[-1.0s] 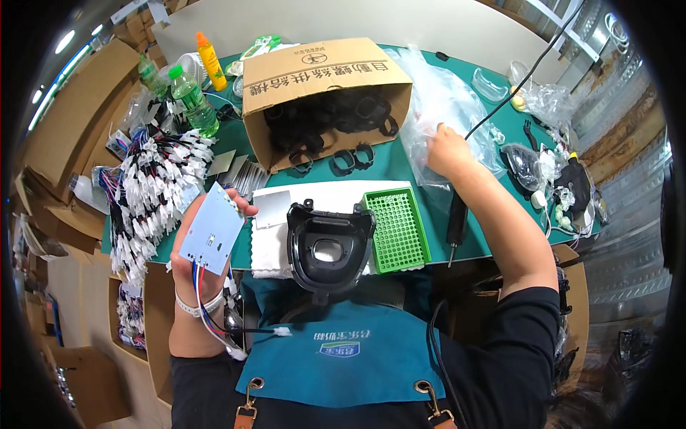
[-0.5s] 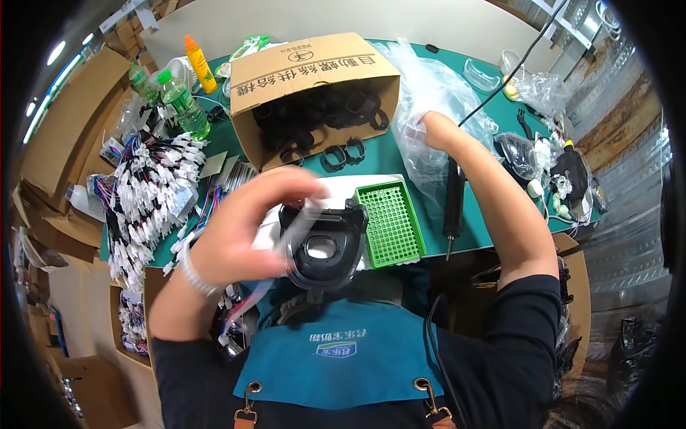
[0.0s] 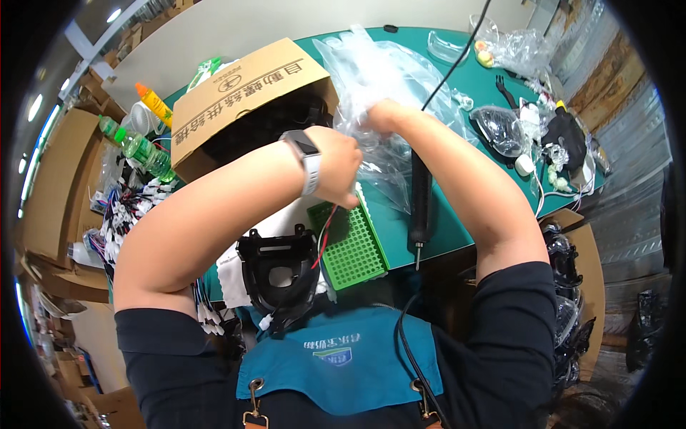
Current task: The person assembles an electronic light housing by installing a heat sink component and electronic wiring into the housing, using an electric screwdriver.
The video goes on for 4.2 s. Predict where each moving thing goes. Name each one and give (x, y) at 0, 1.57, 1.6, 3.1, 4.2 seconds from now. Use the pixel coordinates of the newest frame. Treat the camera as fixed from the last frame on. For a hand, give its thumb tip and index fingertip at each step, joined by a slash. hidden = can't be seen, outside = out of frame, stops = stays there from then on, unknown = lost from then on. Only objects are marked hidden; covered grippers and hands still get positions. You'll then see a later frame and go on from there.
LED circuit board with colored wires: (355, 191) (366, 163) (365, 168) (288, 299) (245, 301)
left hand: (350, 199)/(336, 164) (368, 185)/(364, 146) (367, 191)/(364, 154) (308, 329)/(290, 277) (258, 334)/(247, 273)
right hand: (368, 129)/(372, 125) (414, 152)/(416, 141) (423, 137)/(426, 129) (400, 130)/(400, 127) (402, 151)/(399, 143)

